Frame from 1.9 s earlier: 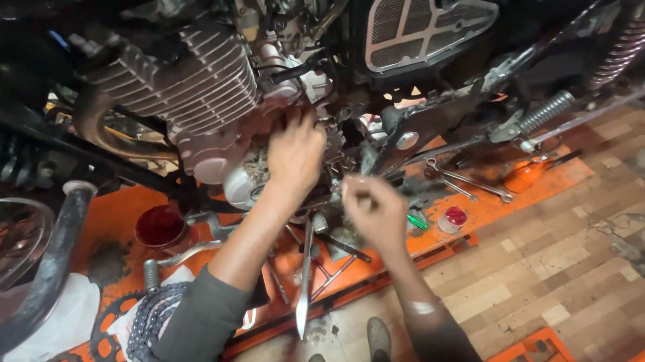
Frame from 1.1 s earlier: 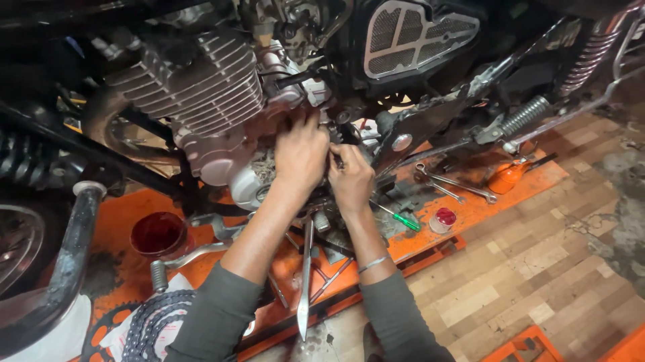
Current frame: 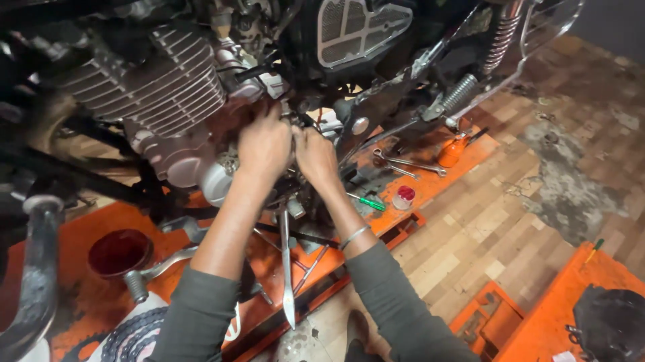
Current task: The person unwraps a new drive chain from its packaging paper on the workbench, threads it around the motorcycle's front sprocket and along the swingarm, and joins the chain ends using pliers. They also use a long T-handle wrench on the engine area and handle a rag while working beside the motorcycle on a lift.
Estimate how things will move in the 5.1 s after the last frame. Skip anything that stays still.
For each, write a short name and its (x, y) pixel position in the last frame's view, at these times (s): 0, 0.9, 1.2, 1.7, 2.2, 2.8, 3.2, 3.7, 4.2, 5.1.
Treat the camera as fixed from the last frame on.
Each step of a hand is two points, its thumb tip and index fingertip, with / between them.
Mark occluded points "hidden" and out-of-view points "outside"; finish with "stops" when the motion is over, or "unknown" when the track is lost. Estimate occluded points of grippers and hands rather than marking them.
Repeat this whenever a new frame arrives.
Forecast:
dirty grey rag: (230, 161) hidden hidden hidden (299, 329) (213, 335) (222, 331) hidden hidden (240, 343)
left hand: (287, 137)/(281, 130) (204, 262)/(202, 262) (203, 260)/(202, 262) outside/(251, 360) (302, 295)/(290, 283) (206, 314)/(215, 308) (221, 304)/(230, 303) (224, 304)/(233, 304) (227, 304)/(236, 302) (223, 303)/(229, 306)
right hand: (298, 128)/(300, 140) (286, 130)/(299, 133) (285, 131)/(296, 134) (321, 315)/(307, 319) (311, 202)/(311, 198) (295, 148)/(299, 142) (293, 143)/(297, 145) (297, 146)/(305, 151) (295, 146)/(303, 149) (295, 158)/(299, 164)

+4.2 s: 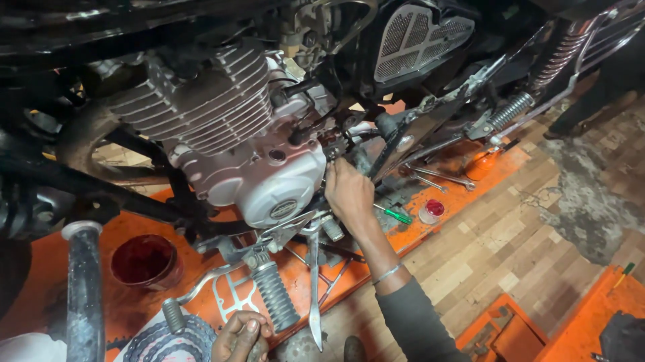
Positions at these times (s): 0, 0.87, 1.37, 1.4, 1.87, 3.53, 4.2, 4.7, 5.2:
T-handle wrench with red grip: (335, 281) (335, 281) (318, 299) (319, 303) hidden (389, 252) (398, 251) (386, 255) (377, 264)
dirty grey rag: hidden outside outside outside (363, 356) (390, 285) (390, 273) (376, 257) (359, 256)
left hand: (254, 325)/(262, 323) (250, 325)/(255, 328) (274, 353)/(277, 355) (274, 356)/(277, 360) (365, 315)/(362, 308) (381, 231)/(393, 237) (377, 220)/(387, 228) (363, 202)/(368, 204) (347, 188)/(337, 172)
right hand: (330, 166)/(338, 169) (330, 177)/(332, 182) (315, 285)/(317, 273) (316, 285)/(318, 273) unknown

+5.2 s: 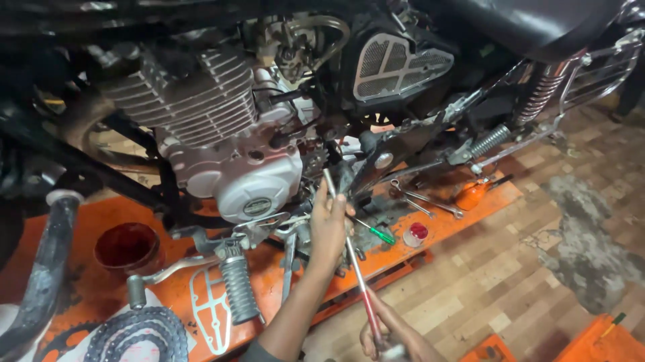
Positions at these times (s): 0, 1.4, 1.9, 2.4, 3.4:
T-handle wrench with red grip: (356, 267) (378, 250) (369, 253) (375, 254) (361, 254)
dirty grey rag: (343, 261) (373, 270) (365, 268) (377, 236) (352, 228)
left hand: (339, 194)/(332, 179) (369, 210)/(374, 211) (359, 204)/(364, 206) (361, 200)/(368, 203) (340, 191)/(347, 182)

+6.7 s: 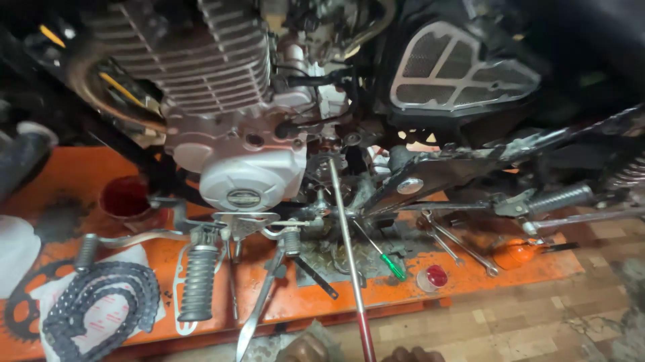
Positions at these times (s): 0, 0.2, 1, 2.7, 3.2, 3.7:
T-handle wrench with red grip: hidden (351, 285) (336, 284) (336, 288) (337, 280) (338, 273)
dirty grey rag: hidden (323, 348) (321, 249) (306, 346) hidden hidden

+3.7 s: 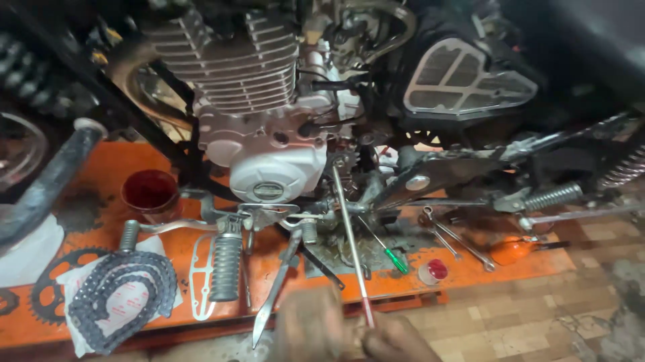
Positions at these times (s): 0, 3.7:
left hand: (326, 337)/(323, 329) (356, 183)/(351, 165)

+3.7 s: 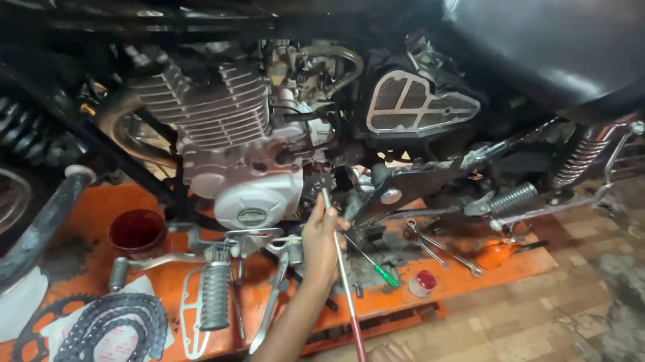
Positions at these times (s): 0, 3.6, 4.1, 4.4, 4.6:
T-handle wrench with red grip: (348, 294) (335, 286) (337, 292) (378, 322) (351, 341)
left hand: (328, 205)/(323, 189) (323, 235)/(349, 236) (325, 238)/(339, 247) (370, 297)/(372, 307) (355, 348)/(347, 350)

